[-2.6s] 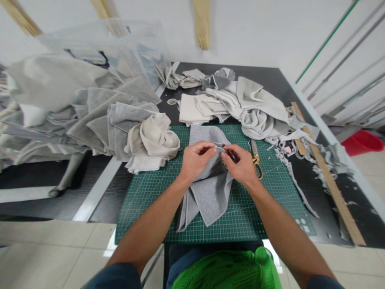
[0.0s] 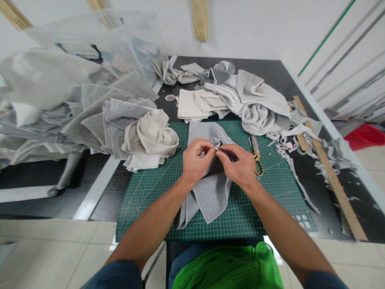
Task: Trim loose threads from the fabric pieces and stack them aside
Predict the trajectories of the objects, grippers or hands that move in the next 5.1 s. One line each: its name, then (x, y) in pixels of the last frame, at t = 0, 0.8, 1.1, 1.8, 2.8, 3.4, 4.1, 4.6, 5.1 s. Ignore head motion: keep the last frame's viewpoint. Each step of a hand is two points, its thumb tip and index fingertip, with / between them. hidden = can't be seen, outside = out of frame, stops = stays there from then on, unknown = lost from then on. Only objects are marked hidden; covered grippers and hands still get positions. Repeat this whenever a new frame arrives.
grey cloth: (208, 179) (209, 179) (209, 179) (209, 179) (206, 168) (209, 185) (205, 180) (203, 182) (202, 179)
small black thread snips: (227, 153) (227, 153) (227, 153) (228, 152) (244, 145) (240, 180) (221, 214) (231, 169) (224, 154)
left hand: (214, 148)/(213, 149) (215, 150)/(212, 150) (214, 149)/(212, 150) (215, 149)/(212, 150) (187, 145)/(195, 143) (208, 162)/(216, 163) (204, 167)/(199, 152) (208, 159)/(203, 150) (195, 151)/(195, 149)
right hand: (218, 153)/(218, 150) (218, 153)/(218, 152) (219, 153)/(219, 152) (219, 152)/(220, 151) (234, 144)/(234, 147) (230, 184)/(220, 181) (224, 225)/(218, 221) (216, 173)/(216, 172) (212, 155)/(213, 158)

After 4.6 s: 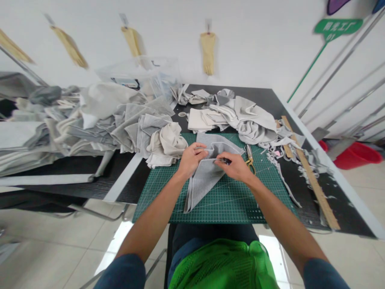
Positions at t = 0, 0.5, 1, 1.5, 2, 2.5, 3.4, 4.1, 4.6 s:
grey cloth: (206, 170) (205, 168) (205, 170) (199, 162) (190, 157) (213, 156) (219, 165) (215, 168) (215, 170)
small black thread snips: (226, 161) (221, 151) (219, 150) (232, 148) (242, 147) hidden hidden (227, 154) (226, 155)
left hand: (210, 154)/(206, 149) (201, 148)/(201, 146) (206, 153)/(201, 145) (187, 145)/(183, 137) (166, 135)/(156, 131) (162, 133)/(155, 129) (215, 155)/(219, 149) (219, 149)/(216, 155) (219, 150)/(215, 158)
right hand: (215, 163)/(215, 164) (212, 151)/(213, 154) (212, 153)/(208, 144) (231, 152)/(228, 151) (239, 150)/(237, 150) (250, 141)/(247, 142) unknown

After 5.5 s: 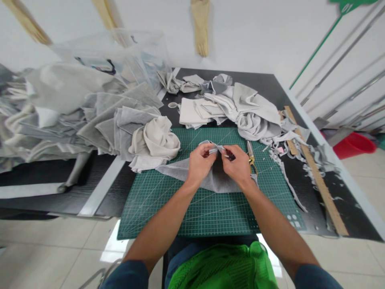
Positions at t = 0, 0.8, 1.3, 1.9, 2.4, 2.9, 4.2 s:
grey cloth: (214, 176) (214, 176) (214, 177) (215, 168) (220, 163) (225, 178) (211, 160)
small black thread snips: (229, 156) (227, 158) (232, 155) (249, 158) (285, 141) (284, 140) hidden
left hand: (216, 155)/(216, 147) (217, 150)/(209, 148) (211, 146)/(214, 145) (203, 153)/(203, 145) (192, 134)/(191, 129) (188, 129)/(189, 135) (193, 181)/(198, 177)
right hand: (223, 153)/(220, 150) (220, 154)/(217, 153) (222, 151)/(221, 150) (237, 152)/(233, 154) (272, 133)/(268, 135) (276, 130)/(270, 135) (216, 153)/(206, 149)

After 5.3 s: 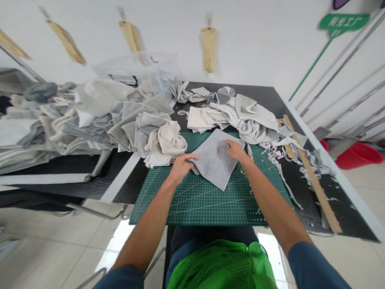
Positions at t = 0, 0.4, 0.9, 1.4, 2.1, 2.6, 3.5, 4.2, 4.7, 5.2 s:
grey cloth: (216, 158) (212, 162) (213, 163) (216, 150) (211, 159) (220, 153) (216, 154) (147, 131) (143, 135) (149, 136)
small black thread snips: hidden hidden hidden (253, 134) hidden hidden (226, 151) (201, 143) (182, 138) (215, 141)
left hand: (195, 163)/(198, 159) (189, 161)/(189, 147) (195, 158)/(193, 153) (184, 139)/(184, 139) (182, 155)/(188, 148) (232, 155)/(232, 141) (205, 159)/(211, 152) (148, 148)/(139, 132) (166, 141)/(166, 135) (197, 133)/(200, 128)
right hand: (229, 149)/(223, 143) (232, 144)/(232, 144) (229, 146)/(231, 146) (244, 133)/(243, 134) (235, 155)/(236, 158) (236, 144)/(231, 151) (224, 154)/(223, 144) (166, 139)/(160, 133) (184, 136)/(181, 133) (213, 143)/(212, 139)

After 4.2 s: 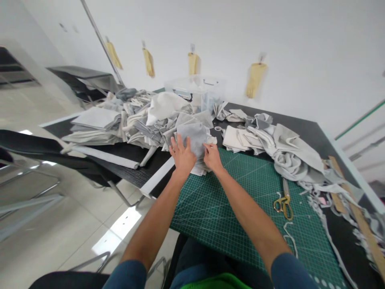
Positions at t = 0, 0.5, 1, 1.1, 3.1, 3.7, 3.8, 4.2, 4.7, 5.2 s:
small black thread snips: (236, 162) (220, 152) (249, 164) (250, 164) (280, 180) (267, 183) (281, 181) (287, 184) (280, 182) (275, 182)
cream cloth: (233, 137) (233, 137) (233, 137) (234, 136) (258, 181) (250, 185) (249, 184) (248, 186) (246, 187) (241, 215)
left hand: (191, 154)/(189, 139) (208, 153)/(208, 147) (234, 152)/(237, 148) (235, 151)/(238, 147) (256, 178)/(257, 183) (252, 182)/(254, 176) (243, 178)/(246, 170) (233, 179)/(233, 171) (241, 182)/(245, 174) (243, 176)/(243, 176)
right hand: (207, 151)/(203, 144) (222, 151)/(219, 148) (248, 166)/(246, 161) (249, 167)/(247, 162) (274, 181)/(275, 177) (262, 183)/(266, 169) (273, 183)/(280, 171) (283, 190)/(287, 182) (278, 187)/(280, 174) (270, 189)/(265, 188)

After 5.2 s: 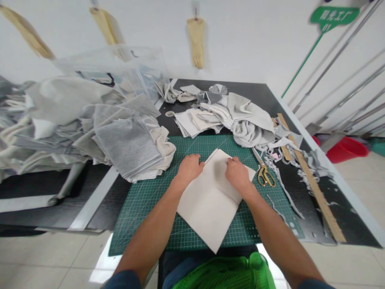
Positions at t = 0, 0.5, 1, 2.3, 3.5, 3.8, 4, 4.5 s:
small black thread snips: (234, 157) (229, 160) (223, 162) (224, 173) (221, 164) (221, 160) stops
cream cloth: (213, 198) (224, 194) (223, 197) (217, 194) stops
left hand: (202, 163)/(203, 161) (207, 168)/(204, 171) (215, 171)/(211, 162) (201, 157)/(204, 156) (207, 159)/(209, 157) stops
right hand: (231, 166)/(228, 165) (222, 165)/(217, 161) (214, 163)/(216, 161) (220, 176)/(216, 169) (216, 165)/(212, 160) (219, 160)/(215, 163) (220, 163)/(217, 165) (215, 160)/(213, 156)

